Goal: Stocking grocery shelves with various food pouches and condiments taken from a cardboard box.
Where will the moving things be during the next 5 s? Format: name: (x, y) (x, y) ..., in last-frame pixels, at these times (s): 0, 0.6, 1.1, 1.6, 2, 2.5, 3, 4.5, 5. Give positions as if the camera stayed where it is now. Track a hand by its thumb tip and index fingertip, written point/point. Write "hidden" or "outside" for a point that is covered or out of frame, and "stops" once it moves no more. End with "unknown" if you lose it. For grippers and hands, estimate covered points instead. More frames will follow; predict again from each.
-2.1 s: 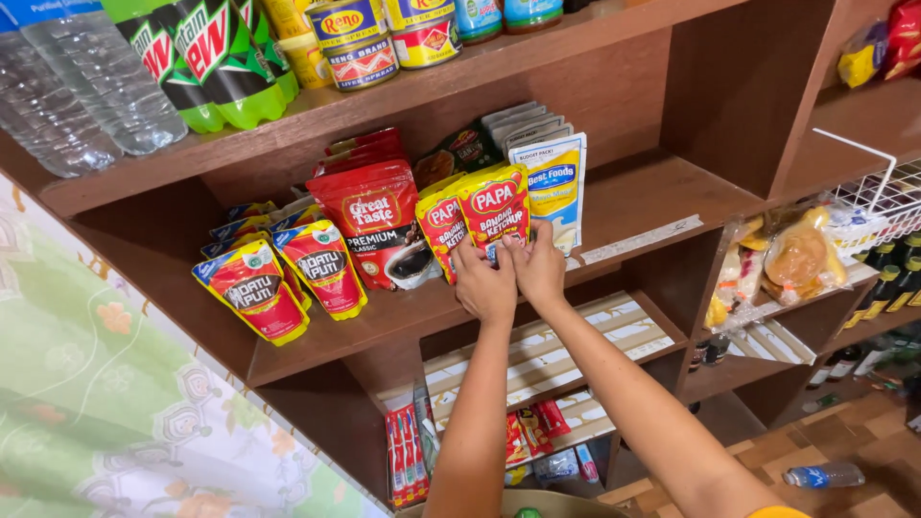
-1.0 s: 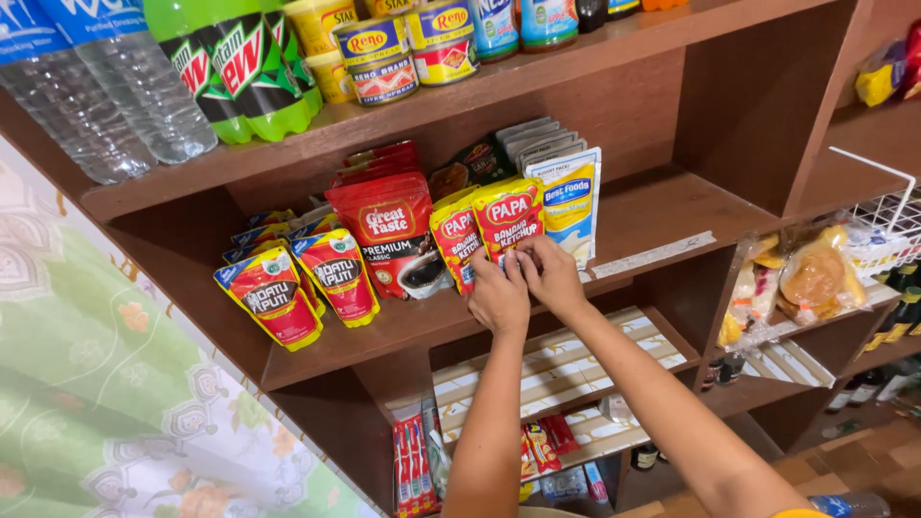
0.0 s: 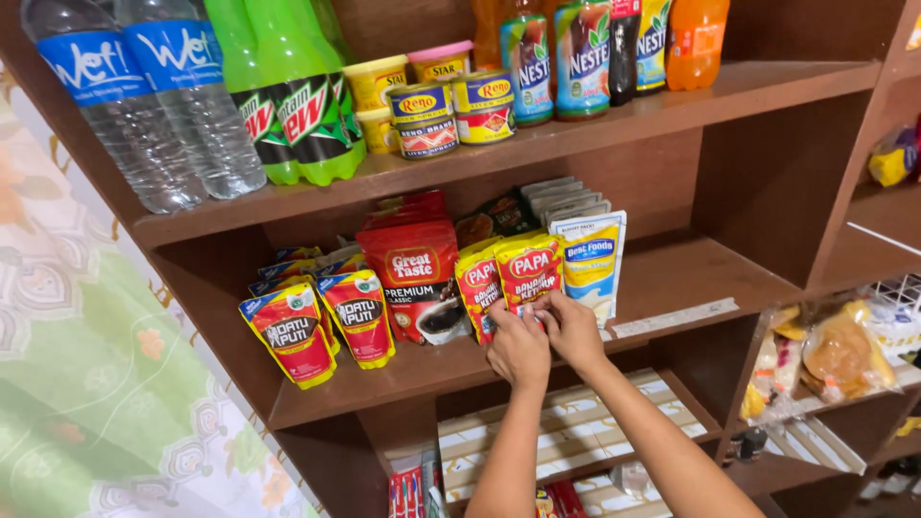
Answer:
Papa banana ketchup pouch: (531, 281) (536, 272) (531, 277) (483, 344) stops
left hand: (528, 305)/(502, 303) (519, 303)/(500, 300) (512, 318)/(496, 311) outside outside outside outside outside outside
right hand: (538, 310)/(540, 303) (530, 310)/(540, 296) (530, 311)/(543, 314) outside outside outside outside outside outside

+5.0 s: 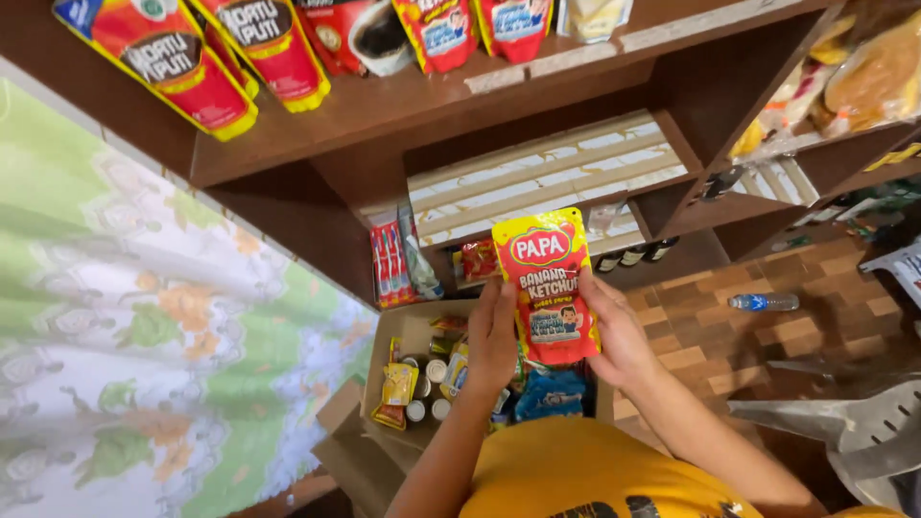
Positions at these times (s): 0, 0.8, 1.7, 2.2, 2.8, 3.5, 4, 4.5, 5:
Papa banana ketchup pouch: (548, 288) (557, 310) (543, 309) (552, 321) (555, 333) (553, 330) (537, 300) (541, 308) (542, 320)
left hand: (512, 289)/(523, 287) (565, 329)/(569, 302) (509, 300)/(528, 294) (522, 310)/(541, 319) (551, 321)/(557, 311) (561, 341)/(560, 321) (561, 341)/(546, 302) (515, 298)/(532, 292) (502, 287)/(524, 293)
right hand: (586, 279)/(554, 274) (578, 261)/(548, 264) (563, 312)/(547, 298) (594, 288)/(554, 293) (561, 298)/(542, 307) (568, 284)/(546, 290) (553, 300)/(539, 284) (560, 290)/(540, 288) (575, 279)/(548, 297)

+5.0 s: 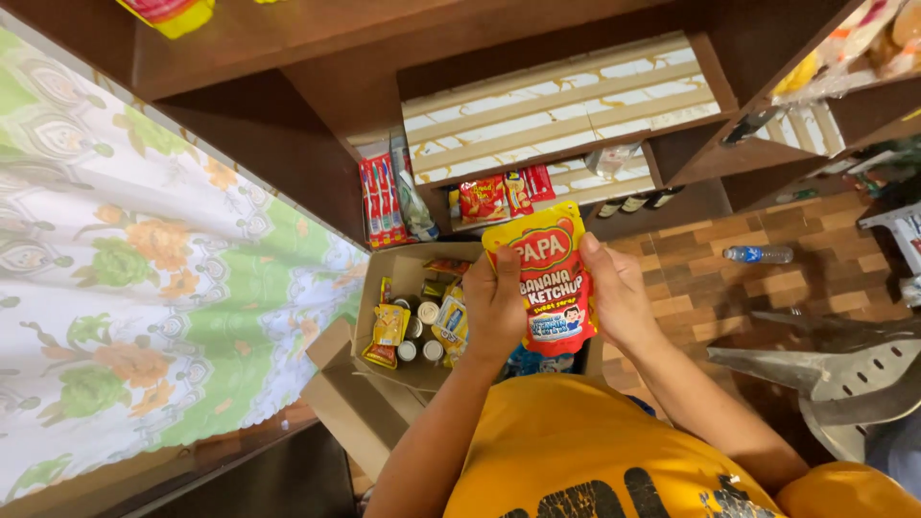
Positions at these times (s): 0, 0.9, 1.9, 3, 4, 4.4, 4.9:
Papa banana ketchup pouch: (545, 279) outside outside outside outside outside outside
left hand: (507, 243)/(531, 251) (509, 18)/(478, 23) outside outside outside outside outside
right hand: (589, 237)/(554, 255) (519, 6)/outside outside outside outside outside outside

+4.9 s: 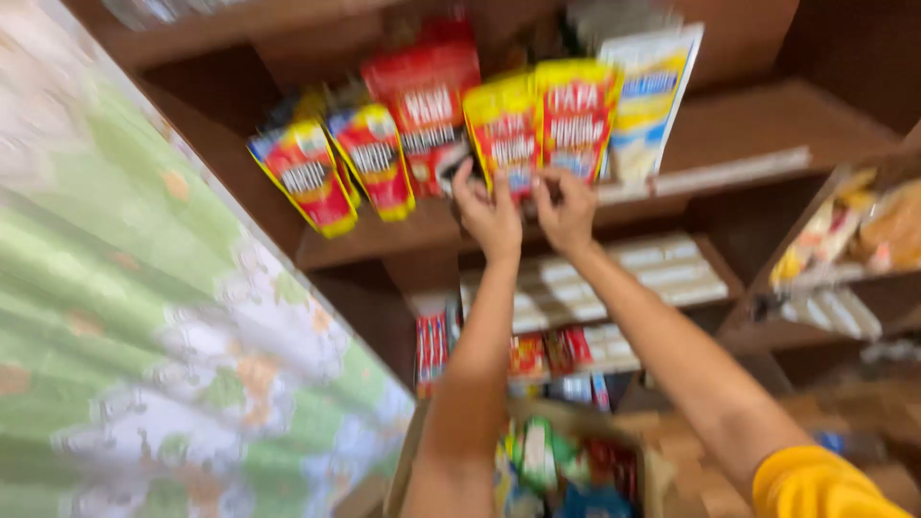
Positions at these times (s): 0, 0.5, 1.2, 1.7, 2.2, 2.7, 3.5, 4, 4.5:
orange Lorins patis pouch: hidden (488, 387) (488, 387) (481, 378) (461, 365) (506, 323) (611, 319) (688, 339) (721, 346)
left hand: (501, 171)/(471, 163) (515, 370)/(509, 366) (504, 443)/(506, 448) (504, 411)/(500, 420) (483, 401)/(488, 396) (532, 364)/(537, 355) (578, 338)/(602, 337) (607, 355)/(621, 362) (676, 375)/(682, 387)
right hand: (537, 178)/(541, 173) (565, 348)/(565, 349) (518, 427)/(519, 420) (512, 414)/(509, 400) (517, 403)/(511, 401) (558, 354)/(549, 359) (649, 347)/(613, 351) (694, 357)/(652, 366) (701, 366)/(681, 372)

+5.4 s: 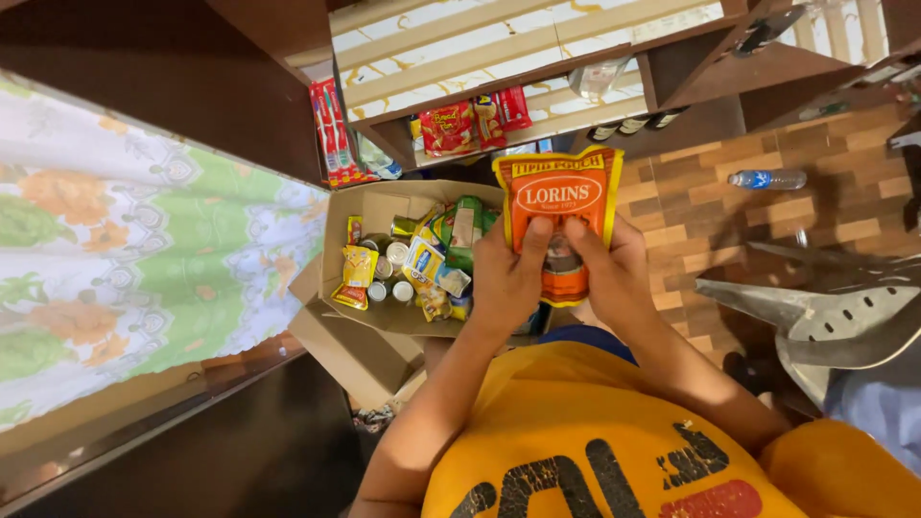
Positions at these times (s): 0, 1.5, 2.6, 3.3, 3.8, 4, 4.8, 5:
orange Lorins patis pouch: (558, 223) (560, 232) (574, 166) outside outside outside outside outside
left hand: (543, 218)/(550, 207) (581, 253)/(567, 224) (587, 202)/(580, 170) outside outside outside outside outside
right hand: (574, 225)/(562, 216) (592, 209)/(565, 204) (589, 172)/(580, 166) outside outside outside outside outside

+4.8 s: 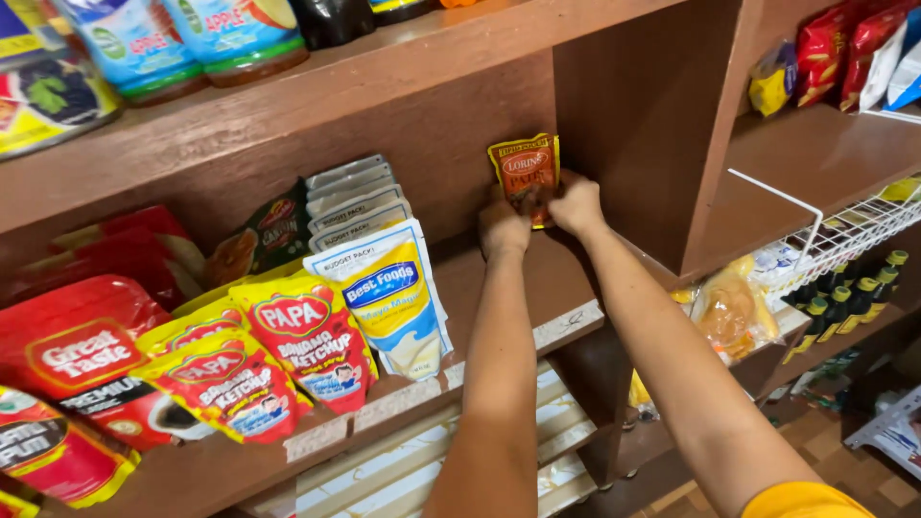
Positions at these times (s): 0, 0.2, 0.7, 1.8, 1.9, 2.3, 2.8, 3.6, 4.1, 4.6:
left hand: (535, 193)/(505, 194) (536, 191)/(505, 192) (536, 207)/(500, 185) (585, 364)/(577, 346) (541, 468)/(529, 448) outside outside outside outside outside
right hand: (540, 191)/(547, 179) (539, 187)/(552, 185) (544, 186)/(562, 175) (580, 275)/(590, 291) (550, 389)/(555, 399) outside outside outside outside outside

